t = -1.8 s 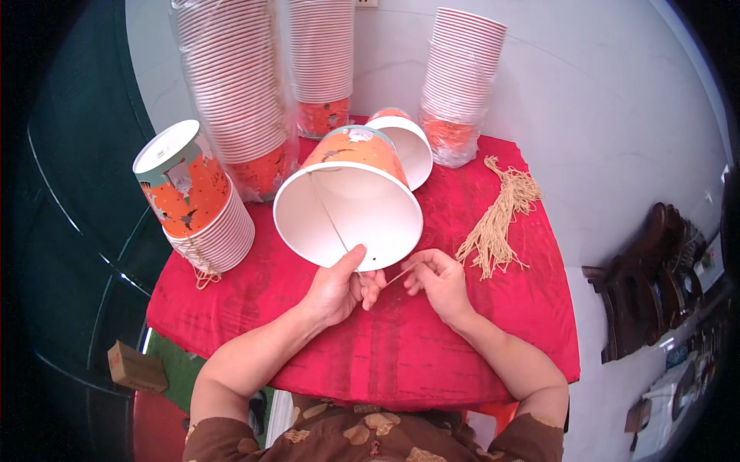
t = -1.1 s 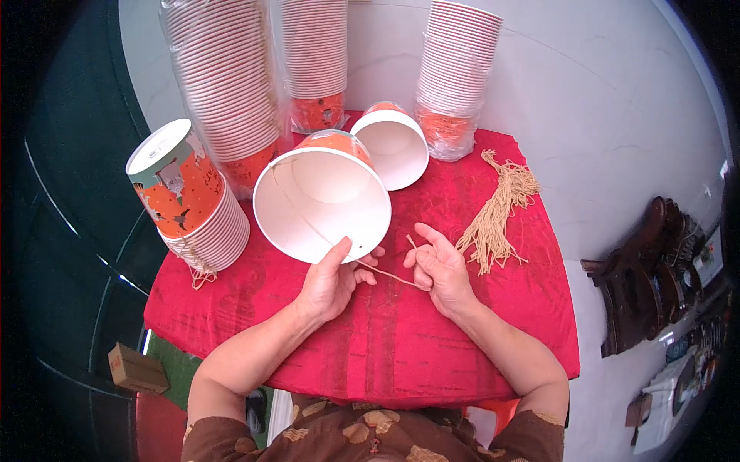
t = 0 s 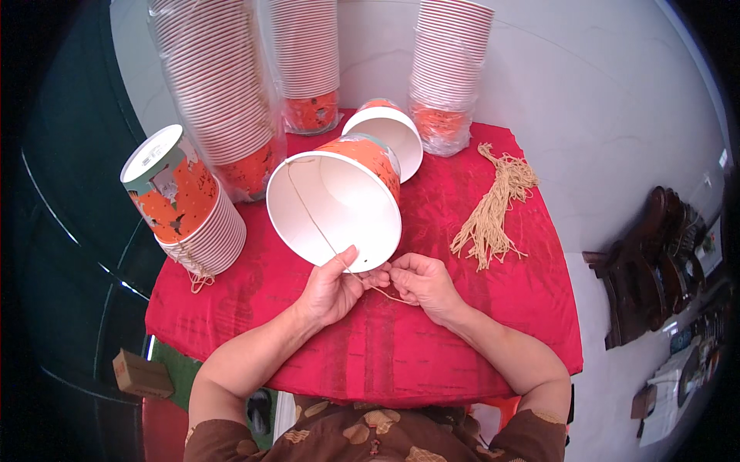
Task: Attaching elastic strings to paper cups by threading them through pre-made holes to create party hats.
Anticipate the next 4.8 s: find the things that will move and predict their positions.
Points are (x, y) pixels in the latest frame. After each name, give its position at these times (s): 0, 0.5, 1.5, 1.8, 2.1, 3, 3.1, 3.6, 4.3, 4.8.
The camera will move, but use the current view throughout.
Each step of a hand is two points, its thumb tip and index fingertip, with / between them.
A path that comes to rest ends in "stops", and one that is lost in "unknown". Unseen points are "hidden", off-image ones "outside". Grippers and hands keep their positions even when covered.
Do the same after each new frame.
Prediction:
orange Halloween paper bucket: (336, 203) (321, 198) (358, 215) (358, 216) (360, 217) (383, 205) (389, 204) (426, 199) (409, 208) (406, 203)
tan string: (342, 262) (340, 245) (342, 276) (342, 277) (345, 277) (388, 290) (388, 291) (402, 297) (400, 263) (402, 262)
left hand: (353, 245)/(376, 244) (334, 233)/(364, 239) (337, 248)/(371, 310) (336, 249)/(377, 308) (339, 248)/(375, 312) (359, 234)/(379, 273) (363, 233)/(382, 271) (382, 241)/(392, 265) (384, 240)/(389, 270) (384, 240)/(395, 269)
right hand: (392, 269)/(387, 272) (397, 266)/(395, 270) (391, 288)/(397, 293) (390, 287)/(395, 292) (391, 288)/(395, 293) (406, 278)/(399, 261) (407, 278)/(398, 262) (218, 358)/(182, 326) outside/(179, 461) outside

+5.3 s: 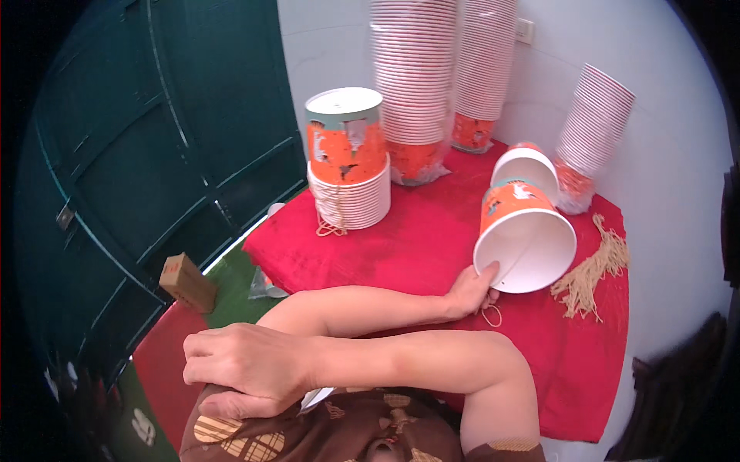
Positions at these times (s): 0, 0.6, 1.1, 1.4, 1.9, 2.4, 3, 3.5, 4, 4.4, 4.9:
orange Halloween paper bucket: (523, 238) (515, 238) (497, 216) (491, 206) (479, 209) (484, 215) (518, 236) (511, 242) (469, 243) stops
tan string: (499, 283) (494, 275) (483, 237) (482, 240) (468, 248) (472, 252) (498, 284) (484, 307) (446, 342) (449, 332) (448, 330)
left hand: (496, 261)/(496, 285) (489, 260)/(491, 285) (479, 241)/(493, 266) (479, 234)/(494, 266) (468, 238)/(485, 264) (469, 243)/(486, 275) (499, 278)/(500, 297) (502, 335)/(503, 335) (494, 298)/(492, 301) (496, 283)/(495, 293) (498, 286)/(482, 299)
right hand: (219, 411)/(204, 382) (248, 381)/(244, 352) (462, 313)/(463, 314) (535, 281)/(525, 280) (493, 303)/(502, 300) (510, 296)/(510, 296) (524, 286)/(514, 295) (527, 285)/(521, 298) (513, 291)/(510, 285) (514, 294)/(521, 274) (498, 302)/(503, 286)

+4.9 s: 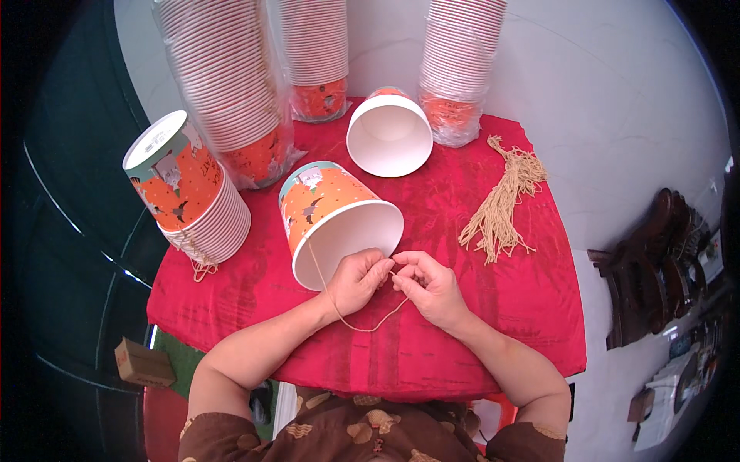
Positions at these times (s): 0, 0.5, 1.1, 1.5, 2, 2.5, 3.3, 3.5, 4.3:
orange Halloween paper bucket: (336, 223) (338, 221) (339, 221) (327, 220) (308, 224) (369, 210) (375, 213) (375, 213) (378, 218)
tan string: (355, 328) (352, 326) (353, 326) (345, 316) (330, 310) (336, 316) stops
left hand: (390, 262)/(379, 280) (389, 268)/(385, 277) (386, 274)/(385, 273) (368, 265)/(350, 255) (361, 269)/(346, 251) (382, 272)/(378, 265) (389, 279)/(383, 280) (390, 279)/(383, 282) (391, 291)/(390, 278)
right hand: (398, 278)/(396, 259) (396, 278)/(395, 277) (398, 279)/(399, 279) (403, 276)/(404, 276) (404, 271)/(404, 271) (406, 283)/(412, 284) (405, 285)/(415, 289) (405, 285)/(414, 289) (403, 288)/(411, 285)

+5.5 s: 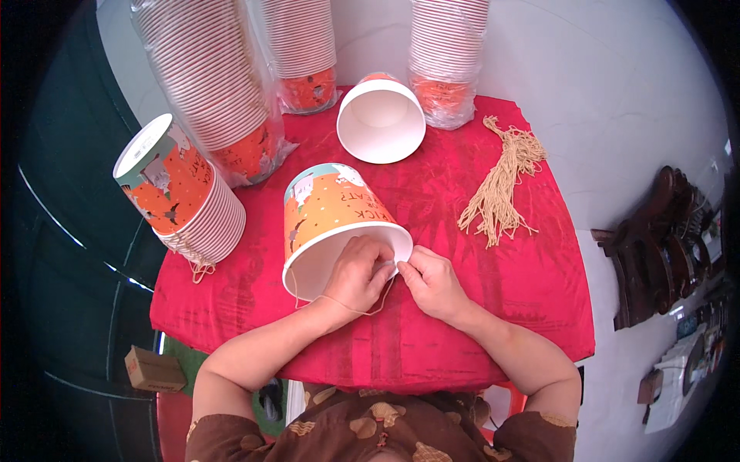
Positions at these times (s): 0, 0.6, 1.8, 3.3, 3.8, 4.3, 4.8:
orange Halloween paper bucket: (340, 229) (341, 227) (350, 224) (352, 216) (357, 216) stops
tan string: (345, 307) (339, 301) (336, 283) (347, 288) (348, 287) (351, 293) (346, 300)
left hand: (387, 267)/(386, 255) (378, 260)/(373, 261) (382, 264)/(375, 269) (384, 260)/(382, 260) (386, 265)/(384, 263) (393, 280)/(391, 273) (388, 273)/(383, 271)
right hand: (401, 265)/(405, 268) (400, 263)/(403, 265) (410, 270)/(410, 261) (395, 294)/(400, 292) (391, 298)/(393, 294) (395, 288)/(389, 278) (412, 265)/(407, 255)

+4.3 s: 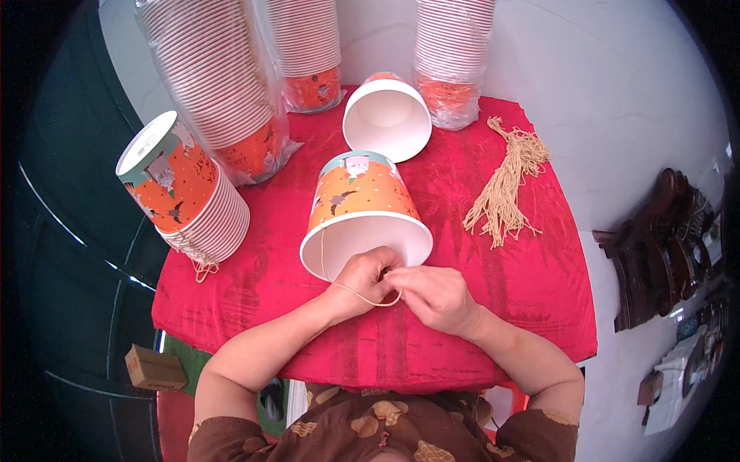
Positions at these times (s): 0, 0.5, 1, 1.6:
right hand: (401, 288)/(395, 278) (417, 266)/(413, 255) (408, 273)/(407, 258) (409, 272)/(407, 260)

